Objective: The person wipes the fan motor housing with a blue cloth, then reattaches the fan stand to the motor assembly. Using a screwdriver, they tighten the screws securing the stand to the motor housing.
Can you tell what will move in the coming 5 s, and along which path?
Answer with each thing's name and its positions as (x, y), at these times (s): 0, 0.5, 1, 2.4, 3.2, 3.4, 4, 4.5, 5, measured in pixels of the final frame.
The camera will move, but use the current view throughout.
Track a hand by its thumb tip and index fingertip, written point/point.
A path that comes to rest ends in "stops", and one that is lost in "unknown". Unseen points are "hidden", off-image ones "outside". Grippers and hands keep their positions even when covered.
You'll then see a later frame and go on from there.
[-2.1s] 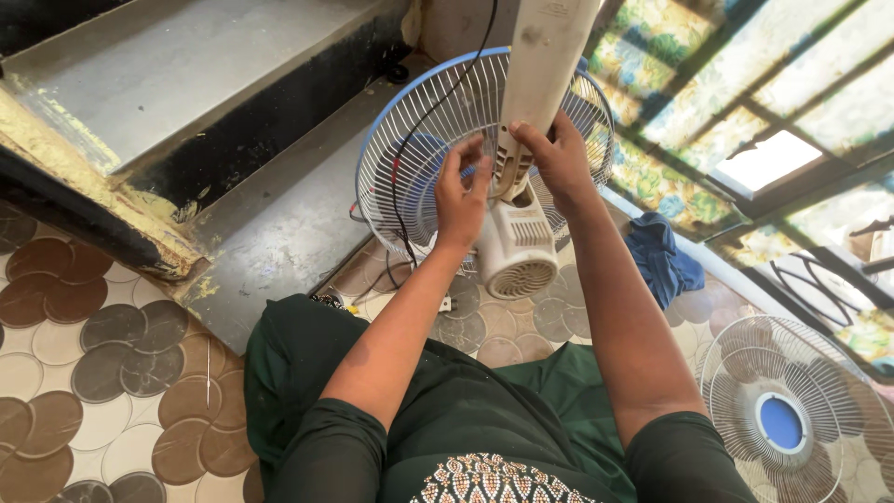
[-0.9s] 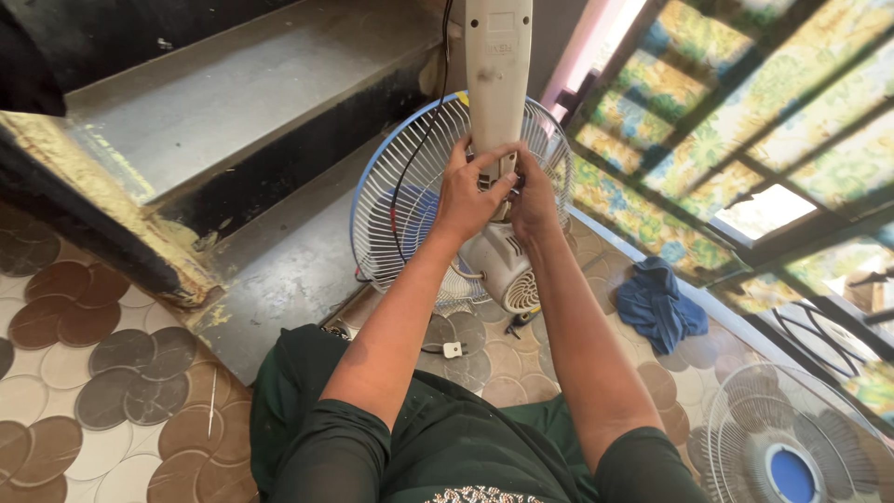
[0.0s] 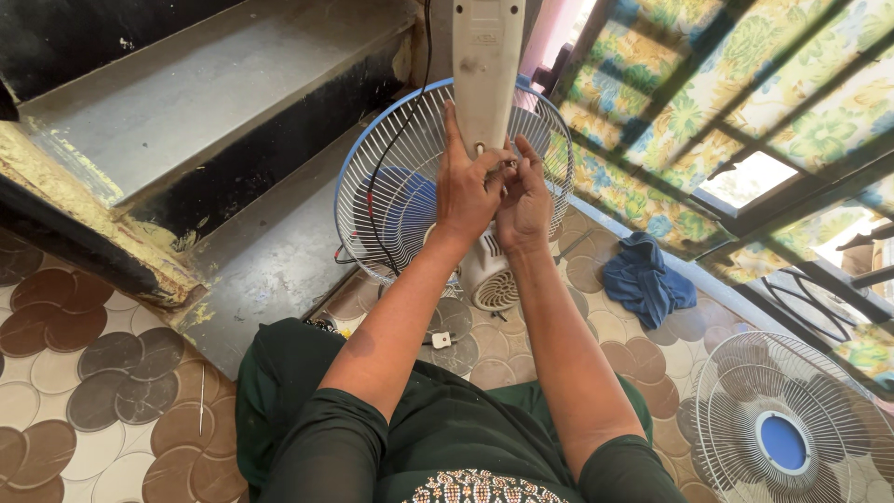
white fan with stand and blue-rimmed cage: (479, 196) (504, 210) (523, 219) (524, 220) (510, 217) (504, 214) (496, 188) (483, 184) (482, 176)
long screwdriver with black and yellow handle: (562, 256) (562, 256) (562, 256) (562, 256) hidden hidden (544, 276) (590, 271) (596, 249)
left hand: (513, 171)/(511, 156) (481, 176)/(486, 170) (504, 215)/(503, 202) (508, 214)/(510, 196) (524, 208)/(492, 186) (519, 201)/(490, 181) (501, 191)/(482, 166) (485, 181)/(466, 158) (481, 172)/(460, 150)
right hand: (521, 164)/(518, 142) (494, 205)/(527, 169) (537, 203)/(528, 183) (526, 198)/(529, 171) (588, 169)/(526, 170) (602, 218)/(579, 227) (525, 285)/(531, 286) (584, 305)/(594, 297) (607, 275)/(629, 274)

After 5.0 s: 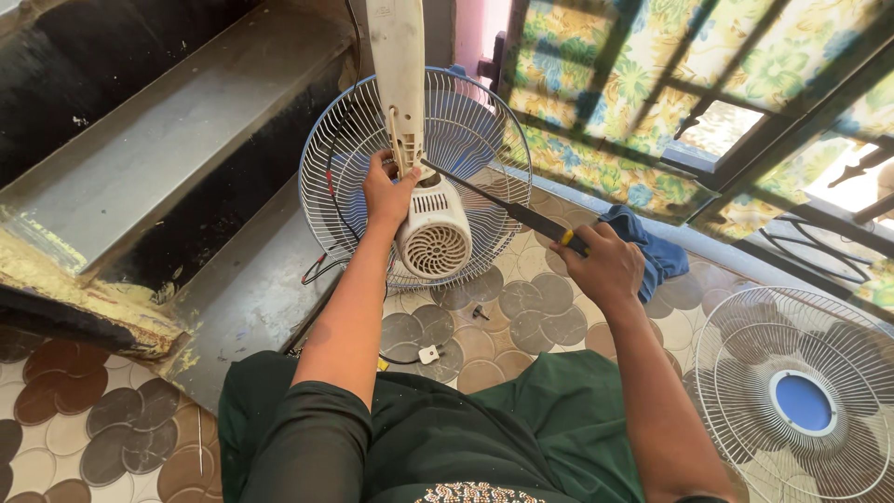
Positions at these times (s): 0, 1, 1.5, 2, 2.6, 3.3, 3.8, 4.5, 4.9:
long screwdriver with black and yellow handle: (538, 224) (537, 218) (531, 202) (535, 211) (534, 226) (526, 203) (536, 172) (515, 148) (526, 159)
right hand: (550, 246)/(574, 242) (580, 244)/(586, 224) (596, 236)/(586, 213) (581, 252)/(586, 228) (584, 269)/(576, 244) (586, 247)/(578, 218) (573, 201)/(582, 159) (575, 144)/(561, 122) (589, 163)/(594, 157)

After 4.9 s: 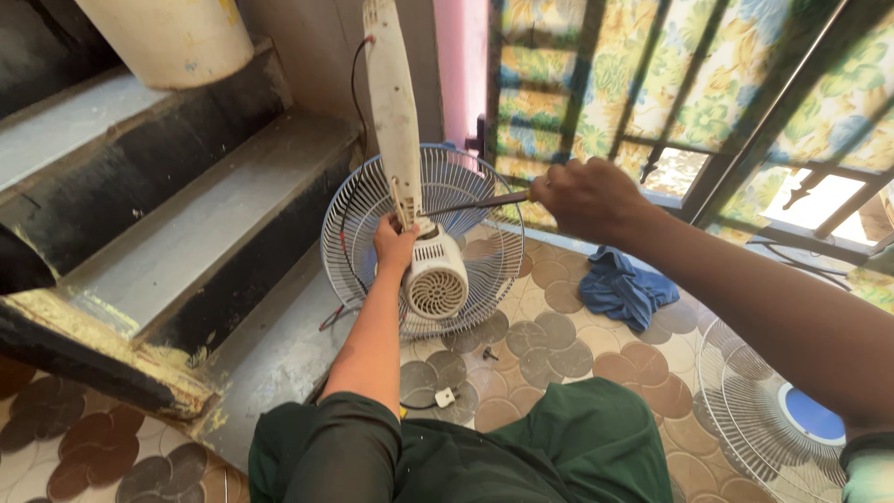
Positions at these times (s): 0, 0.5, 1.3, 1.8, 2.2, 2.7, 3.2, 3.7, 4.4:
long screwdriver with black and yellow handle: (503, 200) (513, 206) (510, 205) (512, 207) (511, 208) (514, 212) (515, 215) (525, 225) (510, 228)
right hand: (555, 198)/(559, 193) (557, 209)/(561, 201) (555, 214)/(560, 204) (554, 219)/(561, 209) (548, 220)/(559, 210) (561, 215)/(566, 203) (567, 231)/(553, 210) (571, 239)/(567, 218) (538, 251)/(540, 221)

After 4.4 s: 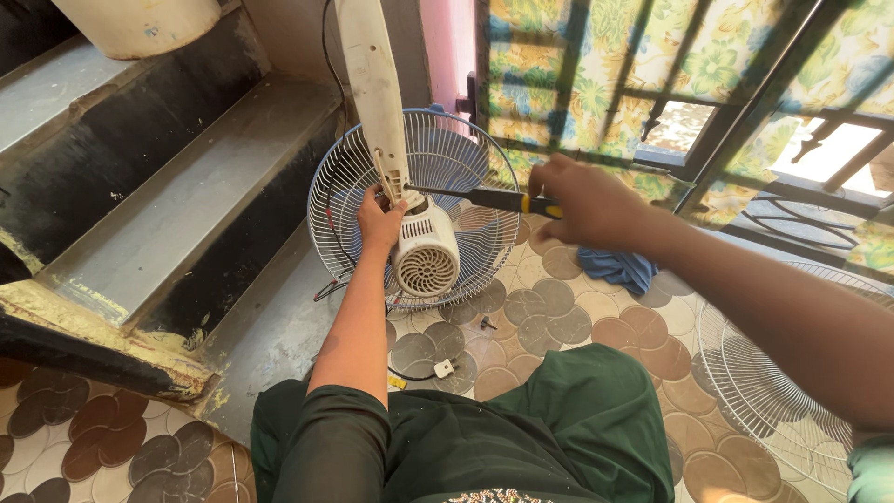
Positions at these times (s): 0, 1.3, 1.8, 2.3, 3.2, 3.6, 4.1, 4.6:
long screwdriver with black and yellow handle: (503, 200) (496, 231) (496, 234) (505, 250) (506, 235) (500, 239) (498, 250) (497, 246)
left hand: (404, 203)/(384, 185) (402, 205)/(381, 190) (414, 204)/(387, 193) (411, 212)/(401, 196) (405, 207)/(392, 189) stops
right hand: (533, 224)/(534, 191) (519, 248)/(525, 249) (534, 266)/(525, 243) (541, 280)/(533, 247) (534, 263)/(529, 235) (530, 268)/(527, 240) (524, 279)/(519, 247) (525, 277)/(521, 246)

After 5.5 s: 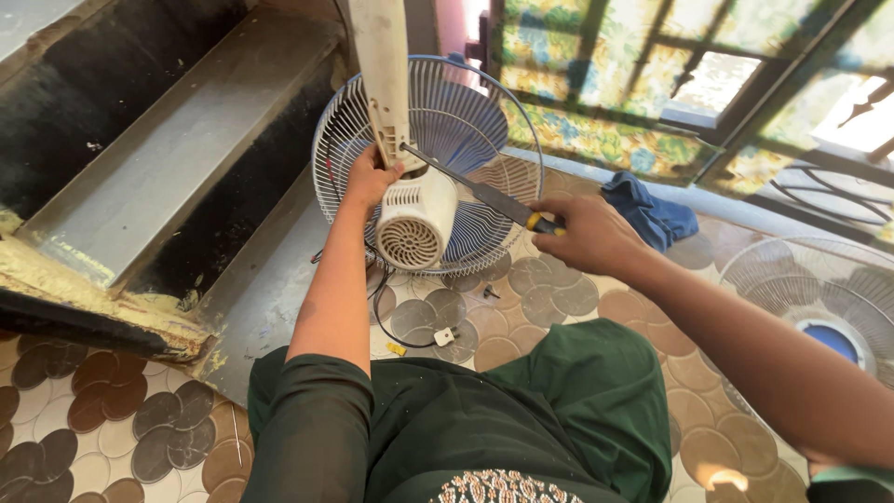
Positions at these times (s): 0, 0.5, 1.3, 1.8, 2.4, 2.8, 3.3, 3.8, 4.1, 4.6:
long screwdriver with black and yellow handle: (506, 205) (507, 201) (483, 182) (484, 196) (490, 157) (498, 193) (499, 171) stops
right hand: (540, 238)/(534, 208) (543, 234)/(533, 204) (525, 207)/(523, 192) (503, 214)/(503, 209) (539, 178)/(534, 155) (529, 218)/(523, 179) (554, 194)/(532, 160) (559, 206)/(538, 173) (545, 197)/(543, 171) (556, 209)/(538, 183)

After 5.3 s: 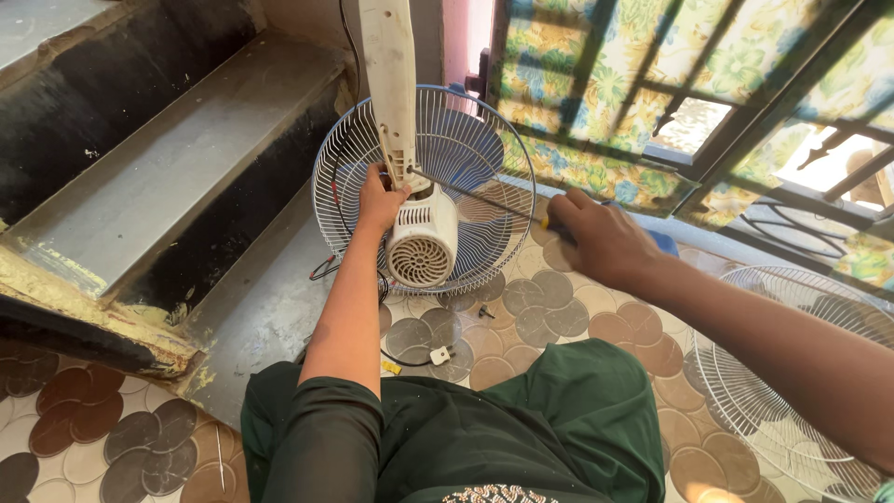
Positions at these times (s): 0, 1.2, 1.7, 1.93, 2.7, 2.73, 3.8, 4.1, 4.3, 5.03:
long screwdriver with black and yellow handle: (517, 214) (521, 198) (511, 186) (516, 194) (477, 166) (475, 169) (468, 149) (486, 157) (492, 161) (502, 192)
right hand: (562, 241)/(559, 216) (546, 222)/(558, 194) (567, 208)/(555, 186) (555, 210)/(556, 175) (516, 195)/(504, 173) (512, 201)/(499, 180) (465, 154)/(525, 130) (523, 184)/(533, 154) (538, 182)/(538, 157) (538, 218)/(546, 193)

